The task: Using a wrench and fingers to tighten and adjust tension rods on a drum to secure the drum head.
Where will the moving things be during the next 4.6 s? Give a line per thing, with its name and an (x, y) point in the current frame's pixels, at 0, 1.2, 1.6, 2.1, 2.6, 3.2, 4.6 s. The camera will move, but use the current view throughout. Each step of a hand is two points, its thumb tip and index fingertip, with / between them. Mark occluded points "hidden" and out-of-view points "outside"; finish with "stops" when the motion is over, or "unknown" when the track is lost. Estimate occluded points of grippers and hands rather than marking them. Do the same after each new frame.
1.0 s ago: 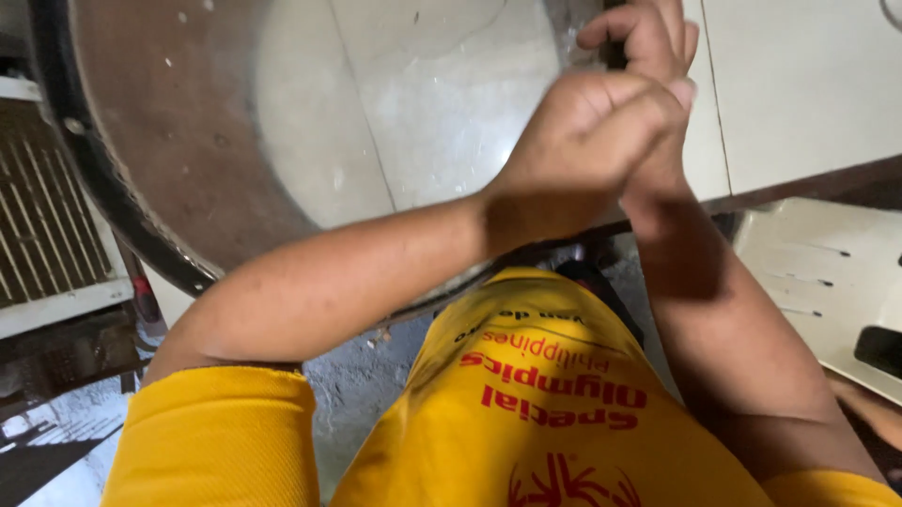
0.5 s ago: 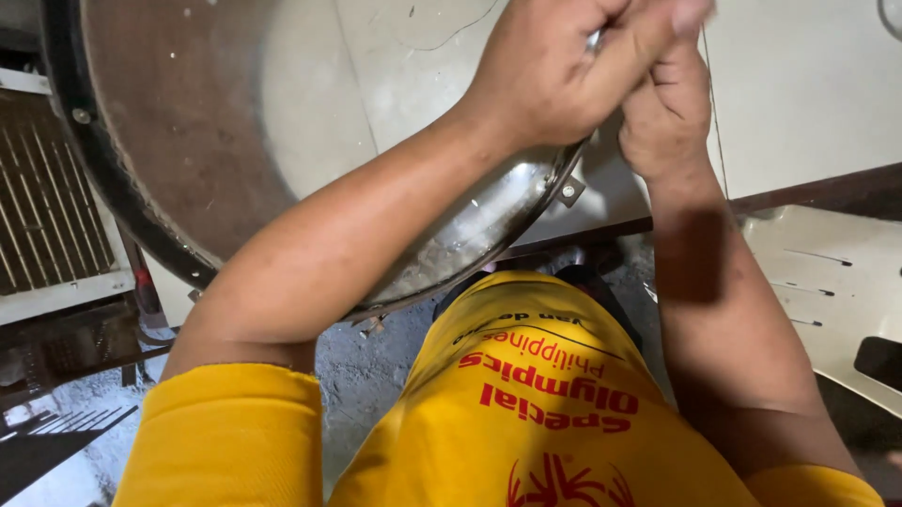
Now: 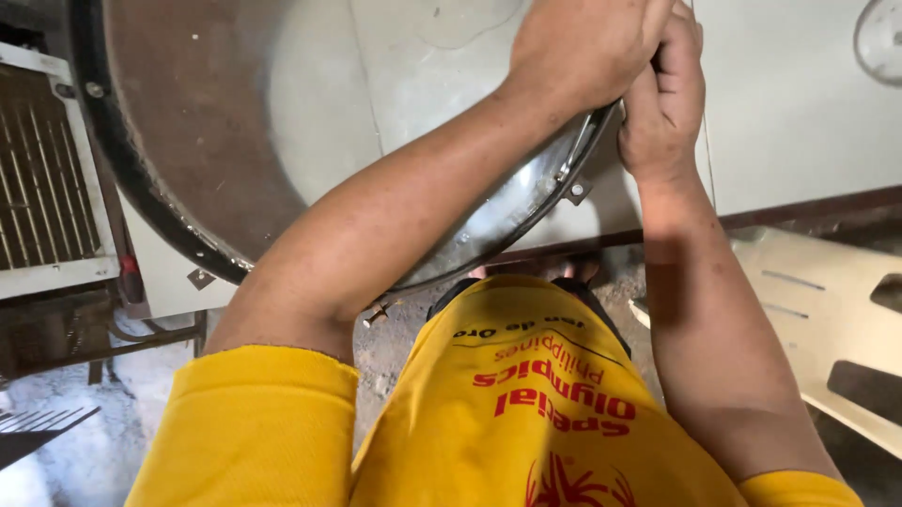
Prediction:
large drum with clear head and black rim: (359, 63) (347, 47) (353, 47) (369, 37) (361, 48) (355, 39) (316, 110)
small silver combination wrench: (585, 130) hidden hidden hidden (568, 129) hidden (582, 177)
left hand: outside/(638, 22) (471, 228)/(464, 224) (490, 245)/(481, 240) (622, 93)/(613, 102) (609, 19)/(590, 34) (531, 92)/(535, 117) (470, 237)/(475, 237)
right hand: (635, 47)/(628, 27) (630, 52)/(611, 21) (630, 51)/(611, 25) (614, 67)/(612, 35) (640, 35)/(617, 29) (634, 32)/(611, 26) (551, 186)/(553, 172)

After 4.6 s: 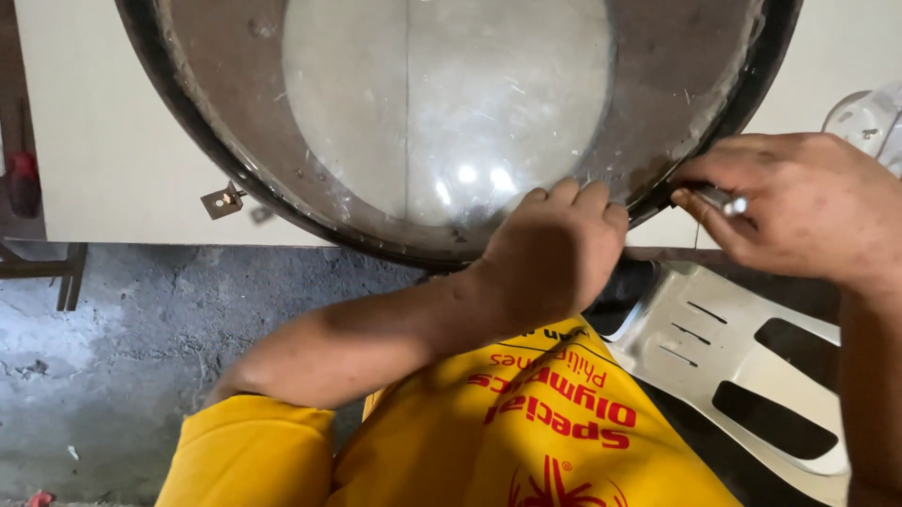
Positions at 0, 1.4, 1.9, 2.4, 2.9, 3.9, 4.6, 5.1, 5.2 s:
large drum with clear head and black rim: (454, 49) (510, 33) outside outside outside outside outside outside outside
small silver combination wrench: (716, 199) (829, 97) (654, 156) (665, 192) (682, 201) (775, 76) (686, 178) (695, 153) (693, 158)
left hand: (591, 233)/(596, 234) (704, 167)/(732, 158) (700, 181)/(681, 181) (705, 195)/(701, 200) (716, 209)/(678, 203) (797, 96)/(773, 113) (679, 182)/(674, 174) (687, 177)/(677, 176) (690, 173)/(653, 180)
right hand: (680, 200)/(678, 186) (733, 125)/(751, 146) (765, 137)/(780, 119) (781, 123)/(793, 105) (778, 129)/(802, 110) (782, 131)/(791, 106) stops

